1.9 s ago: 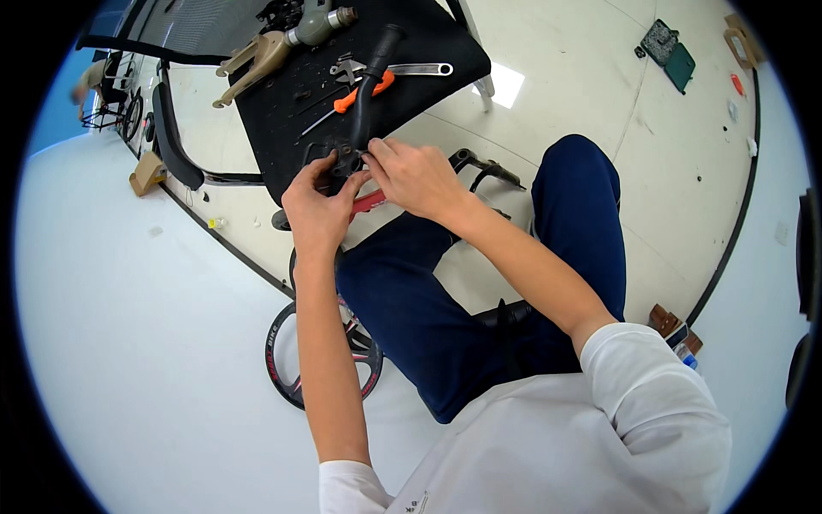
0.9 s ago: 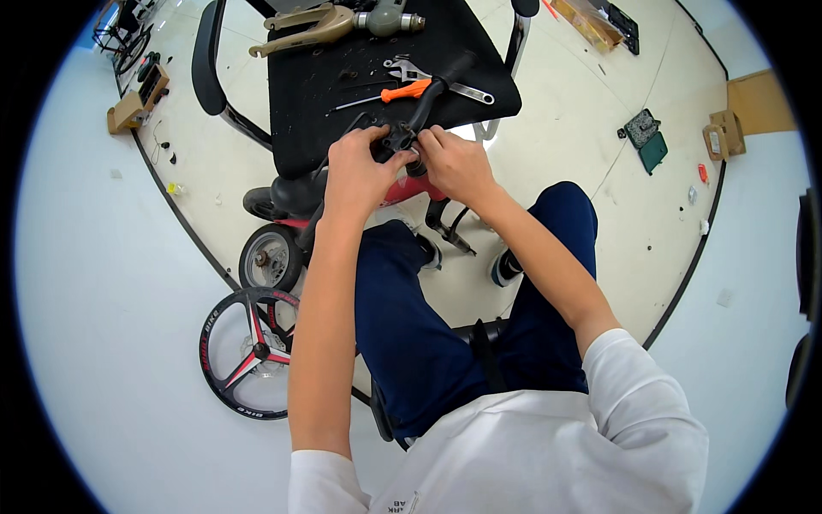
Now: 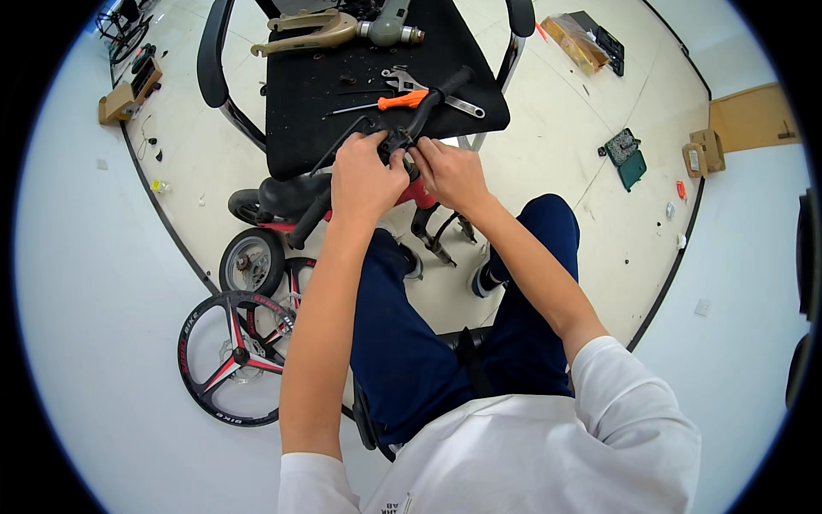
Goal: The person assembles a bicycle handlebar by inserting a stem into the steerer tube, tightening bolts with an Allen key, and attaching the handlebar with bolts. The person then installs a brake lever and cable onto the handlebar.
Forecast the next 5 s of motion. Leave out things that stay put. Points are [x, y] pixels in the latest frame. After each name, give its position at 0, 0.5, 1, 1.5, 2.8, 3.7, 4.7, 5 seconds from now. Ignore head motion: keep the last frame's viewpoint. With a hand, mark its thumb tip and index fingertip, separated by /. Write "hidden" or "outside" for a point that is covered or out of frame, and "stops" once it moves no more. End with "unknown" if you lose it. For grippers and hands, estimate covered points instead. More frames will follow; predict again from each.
black bicycle handlebar: [397, 145] [395, 144] [399, 145] [386, 167] [386, 154] [388, 150] [393, 148] [395, 144]
left hand: [396, 152]/[383, 137] [396, 154]/[380, 135] [383, 146]/[373, 128] [386, 73]/[380, 67] [376, 165]/[370, 143] [384, 159]/[386, 141] [395, 153]/[387, 143] [392, 162]/[391, 153]
right hand: [414, 154]/[422, 148] [414, 153]/[423, 149] [418, 158]/[421, 146] [405, 173]/[419, 169] [404, 157]/[409, 144] [392, 151]/[406, 146] [420, 88]/[438, 92] [405, 65]/[400, 59]

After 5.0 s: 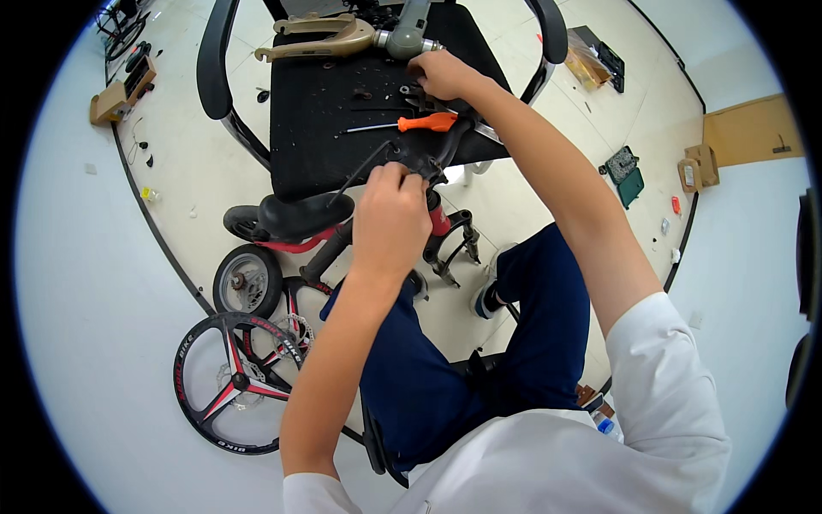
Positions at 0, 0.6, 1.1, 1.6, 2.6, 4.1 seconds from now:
left hand: [418, 193]/[417, 182] [416, 185]/[411, 181] [406, 177]/[396, 170] [409, 179]/[406, 168] [404, 177]/[404, 170] [408, 185]/[408, 176]
right hand: [422, 81]/[416, 74] [467, 143]/[470, 134] [424, 209]/[427, 199] [411, 202]/[421, 199] [399, 201]/[413, 206] [416, 196]/[426, 195]

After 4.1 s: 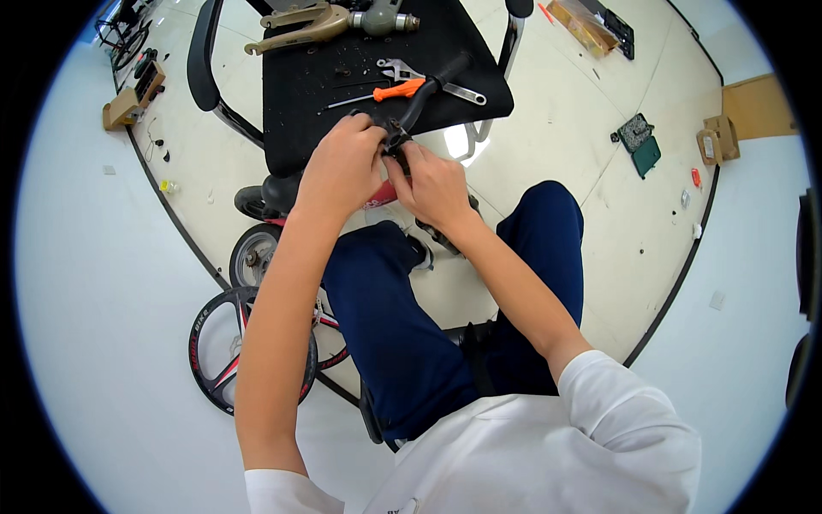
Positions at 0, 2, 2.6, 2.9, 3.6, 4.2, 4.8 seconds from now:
black bicycle handlebar: [390, 140] [363, 142] [363, 143] [364, 141] [377, 140] [397, 146] [400, 134]
black Allen key: [355, 85] [355, 85] [355, 85] [355, 85] hidden hidden [414, 117]
left hand: [379, 149]/[379, 141] [358, 136]/[353, 140] [358, 138]/[359, 146] [356, 139]/[357, 141] [378, 147]/[370, 133] [390, 159]/[377, 142] [407, 135]/[400, 116]
right hand: [391, 160]/[403, 158] [460, 133]/[461, 139] [457, 142]/[457, 147] [451, 147]/[453, 153] [452, 158]/[454, 160] [363, 88]/[365, 80] [439, 120]/[441, 114]

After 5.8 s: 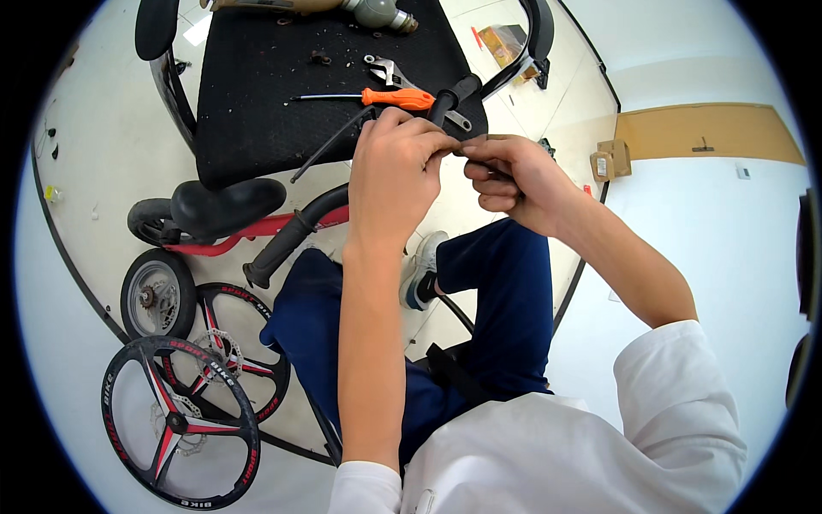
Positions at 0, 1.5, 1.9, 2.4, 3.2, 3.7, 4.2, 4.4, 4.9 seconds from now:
left hand: [438, 150]/[452, 139] [439, 169]/[453, 146] [456, 173]/[462, 153] [456, 174]/[466, 155] [456, 181]/[475, 154] [449, 173]/[465, 153] [451, 174]/[457, 156] [448, 170]/[457, 152] [437, 162]/[448, 145]
right hand: [473, 146]/[461, 157] [513, 201]/[502, 165] [510, 182]/[506, 165] [500, 208]/[504, 188] [517, 206]/[506, 195] [519, 172]/[502, 167] [497, 183]/[477, 175] [484, 199]/[485, 185] [468, 167]/[480, 176]

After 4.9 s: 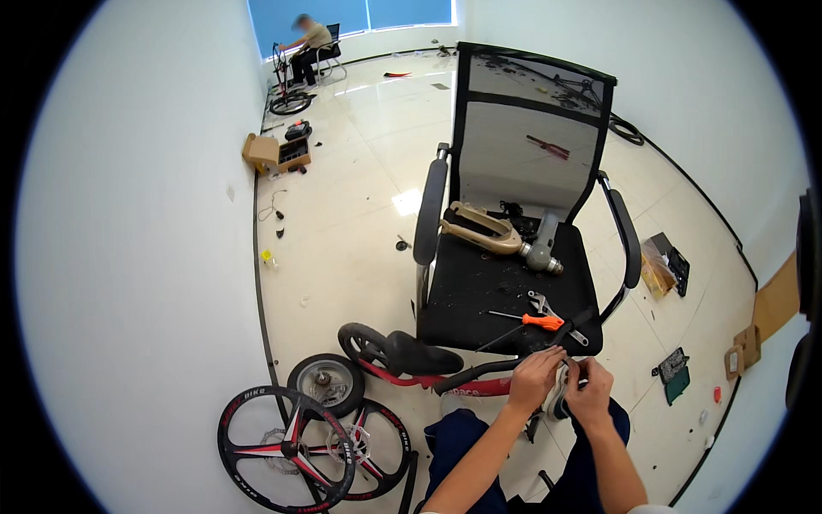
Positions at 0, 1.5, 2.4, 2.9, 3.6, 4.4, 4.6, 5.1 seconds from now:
right hand: [569, 365]/[575, 370] [566, 376]/[570, 364] [564, 371]/[572, 364] [560, 373]/[563, 360] [555, 376]/[563, 371] [573, 369]/[575, 358] [581, 385]/[573, 372] [568, 373]/[567, 365]

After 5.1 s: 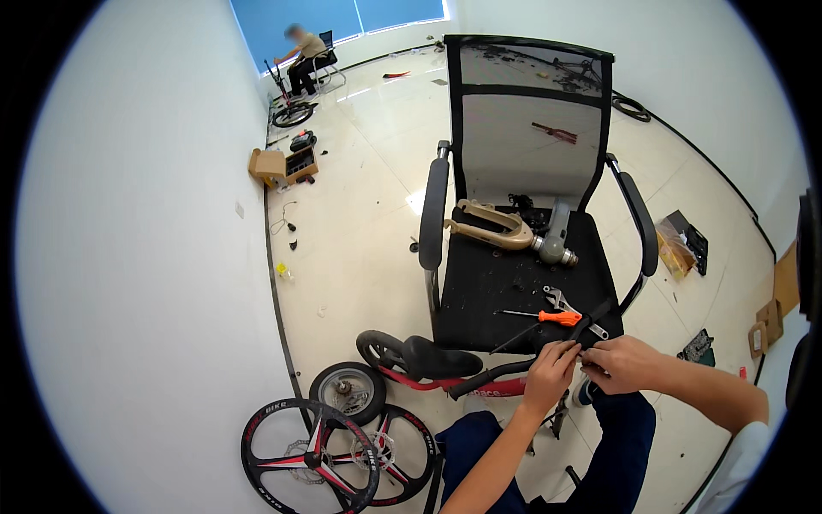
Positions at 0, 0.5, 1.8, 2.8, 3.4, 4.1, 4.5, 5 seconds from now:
left hand: [572, 355]/[576, 343] [575, 355]/[580, 344] [573, 353]/[581, 340] [568, 354]/[574, 344] [578, 355]/[583, 344] [576, 356]/[585, 343] [576, 357]/[584, 343] [577, 372]/[579, 360]
right hand: [589, 371]/[588, 362] [607, 348]/[601, 348] [595, 340]/[593, 356] [598, 363]/[598, 344] [601, 352]/[593, 375] [603, 346]/[607, 362] [600, 352]/[599, 364] [586, 365]/[590, 359]

